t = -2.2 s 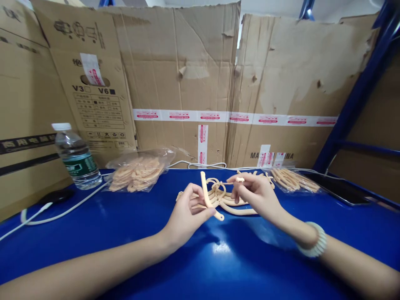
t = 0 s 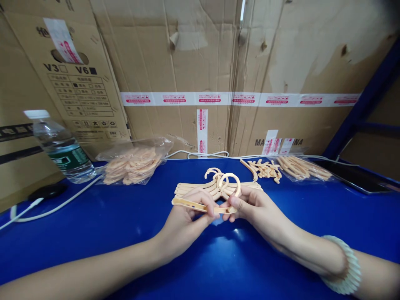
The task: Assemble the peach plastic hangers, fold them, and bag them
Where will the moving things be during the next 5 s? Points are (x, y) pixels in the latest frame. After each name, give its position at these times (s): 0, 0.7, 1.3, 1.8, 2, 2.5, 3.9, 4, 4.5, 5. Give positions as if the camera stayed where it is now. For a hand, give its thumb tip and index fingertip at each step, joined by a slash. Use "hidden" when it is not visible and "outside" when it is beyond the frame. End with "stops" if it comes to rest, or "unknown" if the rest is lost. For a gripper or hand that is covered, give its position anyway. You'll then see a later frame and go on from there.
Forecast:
peach plastic hanger: (201, 208) (207, 200) (203, 193) (202, 194) (203, 194) (201, 195) (215, 198) (211, 190) (219, 201) (219, 199)
peach plastic hanger hook: (231, 185) (225, 190) (212, 181) (210, 181) (210, 180) (208, 185) hidden hidden hidden hidden
curved peach hanger arm: (250, 168) (250, 168) (250, 166) (256, 165) (241, 163) (226, 176) (247, 188) (245, 187) (241, 210) hidden
left hand: (218, 212)/(214, 220) (226, 215)/(217, 201) (218, 204)/(211, 197) (219, 206)/(209, 196) (220, 207)/(208, 197) (220, 211)/(209, 201) (215, 201)/(207, 194) (207, 189)/(199, 185) (186, 176)/(179, 181) (220, 247)/(220, 202)
right hand: (225, 199)/(227, 204) (220, 206)/(223, 211) (259, 176)/(251, 180) (255, 165)/(251, 169) (254, 158)/(249, 158) (232, 198)/(229, 177) (229, 201)/(234, 198) (237, 196)/(239, 190) (259, 210)/(258, 207) (226, 215)/(228, 185)

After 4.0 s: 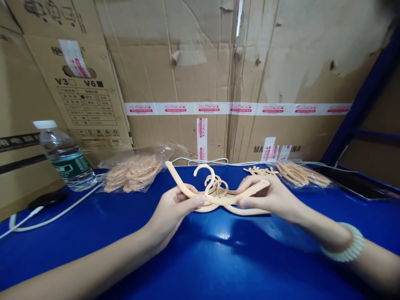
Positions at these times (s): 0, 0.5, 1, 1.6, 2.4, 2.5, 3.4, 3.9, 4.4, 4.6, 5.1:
peach plastic hanger: (211, 198) (219, 209) (219, 207) (212, 177) stops
curved peach hanger arm: (244, 195) (241, 218) hidden hidden hidden hidden hidden hidden hidden hidden hidden
peach plastic hanger: (219, 206) (219, 206) (219, 201) (213, 173) (214, 177) stops
stack of peach plastic hangers: (218, 192) (218, 192) (219, 194) (212, 169) stops
left hand: (207, 197)/(199, 193) (186, 184)/(180, 188) (220, 257)/(220, 210) (215, 199)/(210, 179) (209, 221)/(215, 196) (208, 219)/(215, 196) (206, 225)/(214, 214) (207, 225)/(214, 214) (208, 225)/(215, 214) (208, 226)/(216, 215) (196, 194)/(201, 184)
right hand: (236, 204)/(238, 198) (259, 218)/(258, 215) (226, 224)/(228, 193) (219, 184)/(221, 171) (239, 206)/(227, 203) (239, 207)/(229, 207) (236, 208)/(226, 210) (239, 208)/(227, 210) (241, 207)/(230, 212) (241, 208)/(230, 212) (242, 202)/(232, 204)

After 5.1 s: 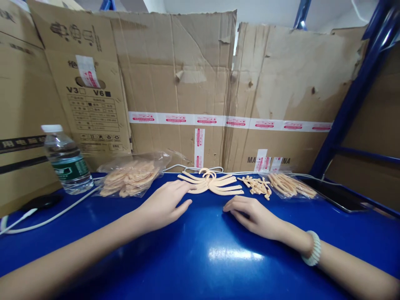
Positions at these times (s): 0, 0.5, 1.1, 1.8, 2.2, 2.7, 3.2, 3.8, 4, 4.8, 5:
peach plastic hanger: (209, 188) (209, 188) (209, 188) (209, 188) (209, 185) (202, 194) (202, 196) (202, 193) (201, 189) (205, 211) (204, 212)
small hooked peach hanger end piece: hidden hidden (261, 182) (261, 165) (269, 175) (254, 185) (251, 187) (255, 185) (255, 184) (261, 213) (261, 220)
left hand: (190, 200)/(196, 191) (192, 194)/(197, 184) (192, 195)/(198, 189) (195, 193)/(195, 194) (193, 194)/(194, 193) (187, 206)/(192, 204) (187, 205)/(192, 204) (187, 207)/(193, 205) (187, 205)/(193, 202) (182, 216)/(186, 216) (183, 216)/(187, 217)
right hand: (233, 209)/(224, 211) (265, 176)/(262, 179) (258, 180)/(258, 185) (260, 172)/(263, 176) (252, 186)/(260, 185) (243, 197)/(248, 201) (240, 202)/(246, 203) (238, 199)/(246, 200) (240, 195)/(246, 196) (264, 212)/(261, 210) (261, 222)/(262, 217)

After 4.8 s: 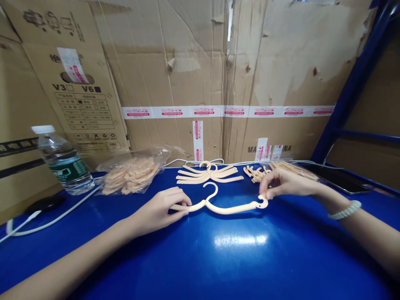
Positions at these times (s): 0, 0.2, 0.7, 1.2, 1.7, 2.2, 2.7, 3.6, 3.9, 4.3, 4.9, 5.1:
peach plastic hanger: (208, 203) (207, 203) (207, 194) (204, 192) stops
small hooked peach hanger end piece: (264, 201) (263, 207) (258, 198) stops
left hand: (185, 208)/(189, 208) (186, 208)/(190, 209) (184, 201)/(194, 200) (183, 199)/(191, 198) (182, 199)/(189, 199) (180, 197)/(187, 195) (180, 197)/(187, 196) (182, 199)/(188, 199) (182, 198)/(189, 199) (183, 198)/(190, 199) (186, 202)/(195, 203) (189, 206)/(197, 207)
right hand: (266, 199)/(263, 197) (264, 209)/(264, 204) (259, 196)/(261, 197) (257, 194)/(260, 196) (255, 193)/(258, 196) (254, 180)/(251, 182) (254, 180)/(251, 182) (256, 192)/(259, 196) (255, 184)/(256, 188) (250, 183)/(240, 174) (246, 182)/(236, 179) (245, 182)/(235, 179)

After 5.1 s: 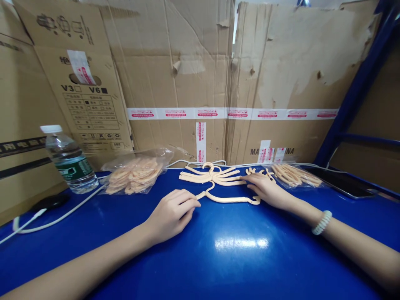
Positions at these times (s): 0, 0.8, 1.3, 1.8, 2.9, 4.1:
peach plastic hanger: (212, 180) (213, 181) (219, 176) (216, 172) (214, 180) (212, 178)
small hooked peach hanger end piece: hidden hidden hidden hidden (260, 178) (249, 165)
left hand: (193, 207)/(201, 208) (193, 208)/(201, 209) (189, 205)/(199, 206) (187, 196)/(192, 179) (190, 198)/(194, 203) (189, 196)/(194, 200)
right hand: (248, 184)/(238, 181) (246, 188)/(246, 189) (250, 186)/(259, 188) (254, 183)/(262, 184) (265, 181)/(257, 177) (255, 177)/(255, 173)

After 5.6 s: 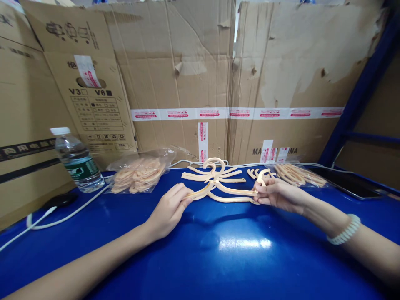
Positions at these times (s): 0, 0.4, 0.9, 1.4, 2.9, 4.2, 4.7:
peach plastic hanger: (215, 182) (214, 181) (213, 177) (206, 173) (213, 193) stops
small hooked peach hanger end piece: (262, 175) (263, 173) (265, 173) (261, 174) (266, 200) (264, 199) (263, 198)
left hand: (192, 196)/(196, 200) (191, 197)/(196, 200) (190, 196)/(196, 199) (184, 188)/(189, 188) (185, 202)/(190, 200) stops
right hand: (255, 189)/(259, 190) (252, 188)/(259, 188) (253, 188)/(260, 187) (265, 168)/(260, 169) (270, 202)/(270, 201) (252, 204)/(251, 201) (251, 205)/(251, 202)

